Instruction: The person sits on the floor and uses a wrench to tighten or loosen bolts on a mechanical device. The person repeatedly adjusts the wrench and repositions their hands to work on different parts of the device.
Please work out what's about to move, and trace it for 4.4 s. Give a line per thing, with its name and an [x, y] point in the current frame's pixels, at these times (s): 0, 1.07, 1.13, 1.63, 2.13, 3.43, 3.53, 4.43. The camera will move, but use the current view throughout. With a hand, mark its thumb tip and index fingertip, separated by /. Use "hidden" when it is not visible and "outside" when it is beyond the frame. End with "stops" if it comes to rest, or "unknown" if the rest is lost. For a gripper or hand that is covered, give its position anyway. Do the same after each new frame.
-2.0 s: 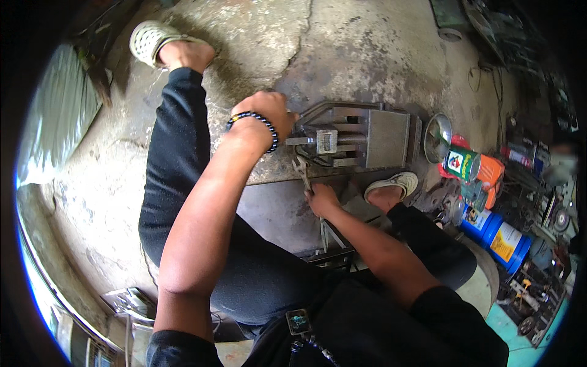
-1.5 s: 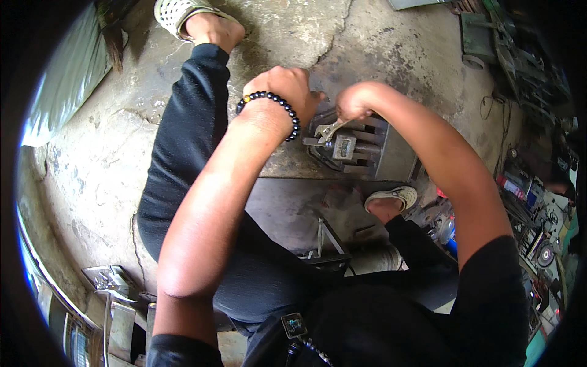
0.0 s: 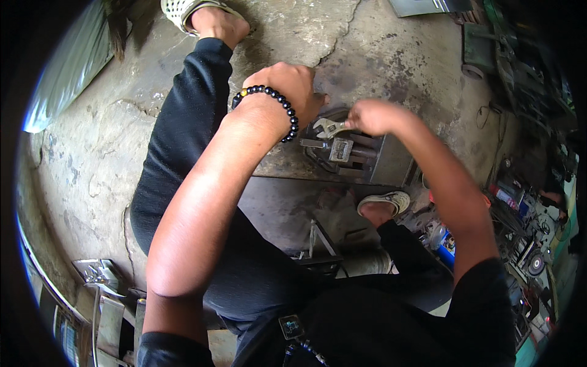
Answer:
silver adjustable wrench: [343, 126] [300, 165] [301, 167] [344, 125] [328, 132] [341, 120] [337, 125] [307, 165]
left hand: [323, 95]/[301, 83] [334, 110]/[317, 91] [337, 109]/[318, 90] [328, 91]/[307, 74] [326, 85]/[307, 73] [321, 92]/[308, 75] [323, 86]/[311, 68] [335, 119]/[326, 95]
right hand: [346, 129]/[354, 130] [295, 175]/[299, 176] [297, 182]/[301, 183] [351, 123]/[353, 127] [328, 125]/[334, 125] [339, 119]/[349, 119] [331, 120]/[341, 120] [301, 175]/[307, 176]

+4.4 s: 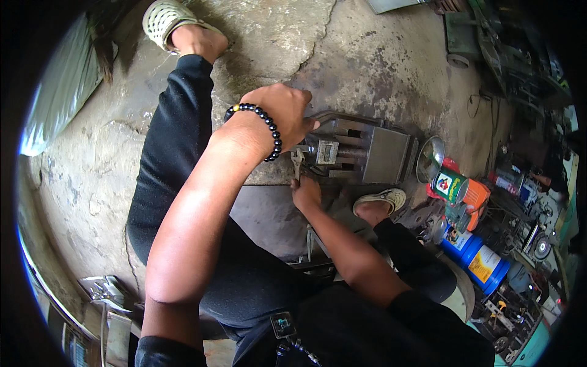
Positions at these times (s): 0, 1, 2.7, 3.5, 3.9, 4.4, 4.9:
silver adjustable wrench: [297, 171] hidden [309, 129] [288, 161] [319, 170] [309, 130] [303, 169]
left hand: [312, 122]/[302, 99] [305, 109]/[297, 89] [289, 88]/[273, 70] [301, 109]/[289, 87] [299, 104]/[287, 84] [295, 93]/[284, 72] [292, 111]/[279, 91]
right hand: [292, 181]/[299, 181] [277, 112]/[280, 112] [307, 131]/[310, 134] [284, 176]/[286, 174] [323, 176]/[322, 173] [307, 128]/[309, 131] [304, 176]/[304, 176]

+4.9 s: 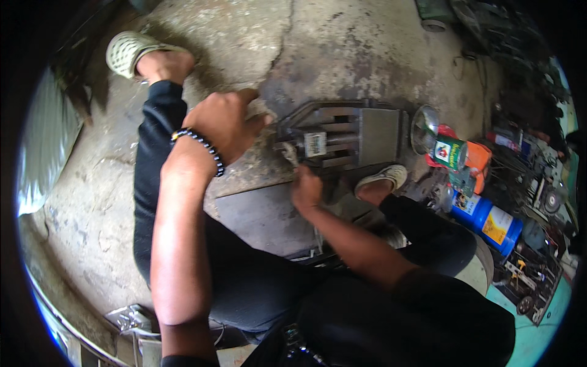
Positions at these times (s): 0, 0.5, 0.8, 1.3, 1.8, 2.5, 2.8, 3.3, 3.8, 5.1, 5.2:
silver adjustable wrench: [296, 164] [311, 176] [316, 134] [295, 121] [293, 143] [299, 177] [316, 128] [292, 130] [289, 162] [301, 151] [297, 163]
left hand: [266, 115]/[250, 97] [271, 108]/[255, 93] [268, 102]/[250, 88] [250, 101]/[235, 86] [255, 99]/[240, 79] [266, 109]/[253, 90] [261, 105]/[246, 87] [253, 97]/[239, 78] [267, 117]/[255, 97] [260, 106]/[248, 83] [263, 115]/[251, 92]
right hand: [298, 171]/[298, 171] [313, 179]/[314, 177] [313, 133]/[329, 134] [290, 125]/[300, 122] [298, 137]/[303, 137] [295, 180]/[299, 180] [315, 131]/[319, 129] [289, 133]/[293, 132] [284, 167]/[287, 171] [305, 153]/[305, 152] [300, 168]/[300, 167]

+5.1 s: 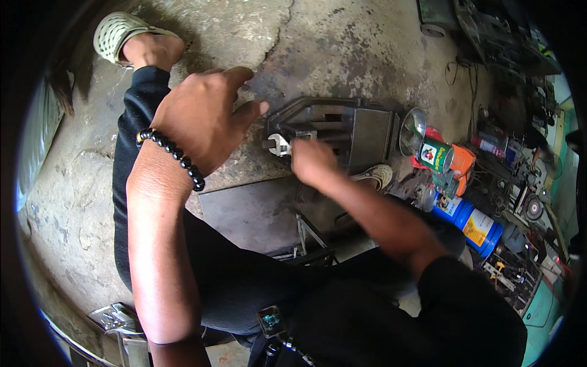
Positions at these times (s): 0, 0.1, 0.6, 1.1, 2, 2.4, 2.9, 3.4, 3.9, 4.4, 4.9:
silver adjustable wrench: [290, 149] [285, 161] [284, 172] [291, 123] [284, 164] [277, 174] [292, 115] [287, 115] [273, 157] [288, 163] [301, 122]
left hand: [257, 103]/[245, 76] [260, 114]/[247, 87] [271, 117]/[256, 91] [253, 101]/[238, 79] [256, 122]/[242, 99] [267, 115]/[253, 88] [257, 104]/[240, 82] [259, 102]/[243, 79] [268, 116]/[255, 89] [264, 111]/[250, 84] [250, 104]/[233, 82]
right hand: [294, 152]/[293, 150] [288, 166]/[288, 165] [283, 178]/[284, 179] [292, 120]/[298, 123] [285, 168]/[286, 168] [275, 178]/[278, 178] [293, 116]/[306, 112] [282, 128]/[282, 126] [270, 164]/[274, 167] [288, 167]/[290, 168] [299, 123]/[308, 122]

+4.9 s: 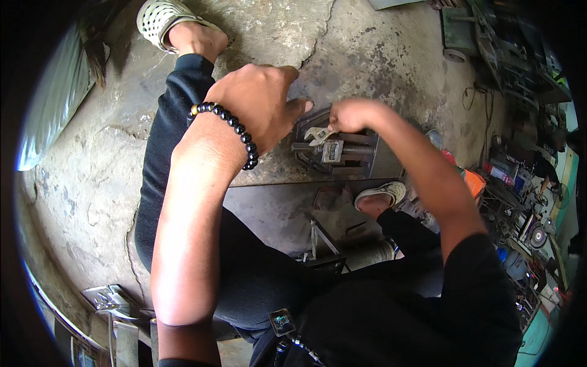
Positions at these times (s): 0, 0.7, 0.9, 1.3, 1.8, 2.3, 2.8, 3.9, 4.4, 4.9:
silver adjustable wrench: [329, 130] [305, 116] [307, 132] [313, 165] [299, 185] [317, 131] [322, 140] [329, 131] [304, 140] [322, 154]
left hand: [300, 104]/[283, 81] [293, 93]/[279, 70] [289, 97]/[276, 72] [304, 108]/[290, 82] [314, 115]/[300, 89] [300, 106]/[285, 83] [300, 105]/[288, 79] [299, 108]/[284, 84] [291, 101]/[278, 78] [305, 106]/[292, 81]
right hand: [328, 131]/[335, 132] [292, 133]/[299, 129] [301, 135]/[309, 131] [314, 169]/[315, 172] [296, 188]/[300, 190] [321, 128]/[329, 124] [308, 140]/[312, 141] [335, 133]/[335, 132] [305, 134]/[313, 131] [325, 162]/[326, 162]

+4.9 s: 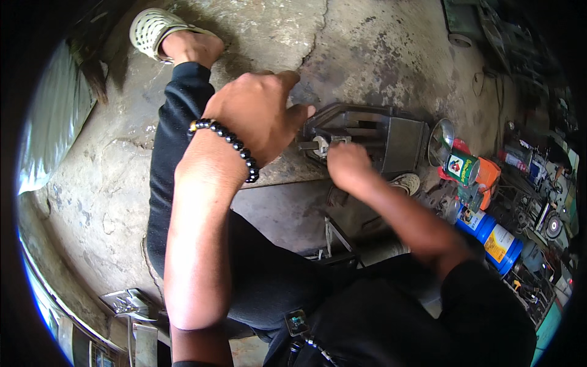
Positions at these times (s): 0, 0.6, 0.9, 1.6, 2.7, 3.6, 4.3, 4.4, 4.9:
silver adjustable wrench: [330, 150] [312, 165] [331, 167] [317, 132] [332, 170] [330, 147] [309, 171] [305, 171] [336, 146]
left hand: [302, 107]/[287, 82] [313, 124]/[306, 95] [304, 119]/[291, 93] [294, 101]/[278, 78] [303, 114]/[288, 89] [296, 105]/[281, 79] [299, 123]/[287, 93] [302, 118]/[290, 89] [296, 109]/[280, 85]
right hand: [334, 159]/[335, 158] [312, 173]/[314, 172] [337, 172]/[338, 172] [313, 132]/[319, 127] [338, 177]/[339, 175] [332, 150]/[336, 150] [305, 173]/[309, 181] [304, 175]/[306, 180] [339, 147]/[346, 146]

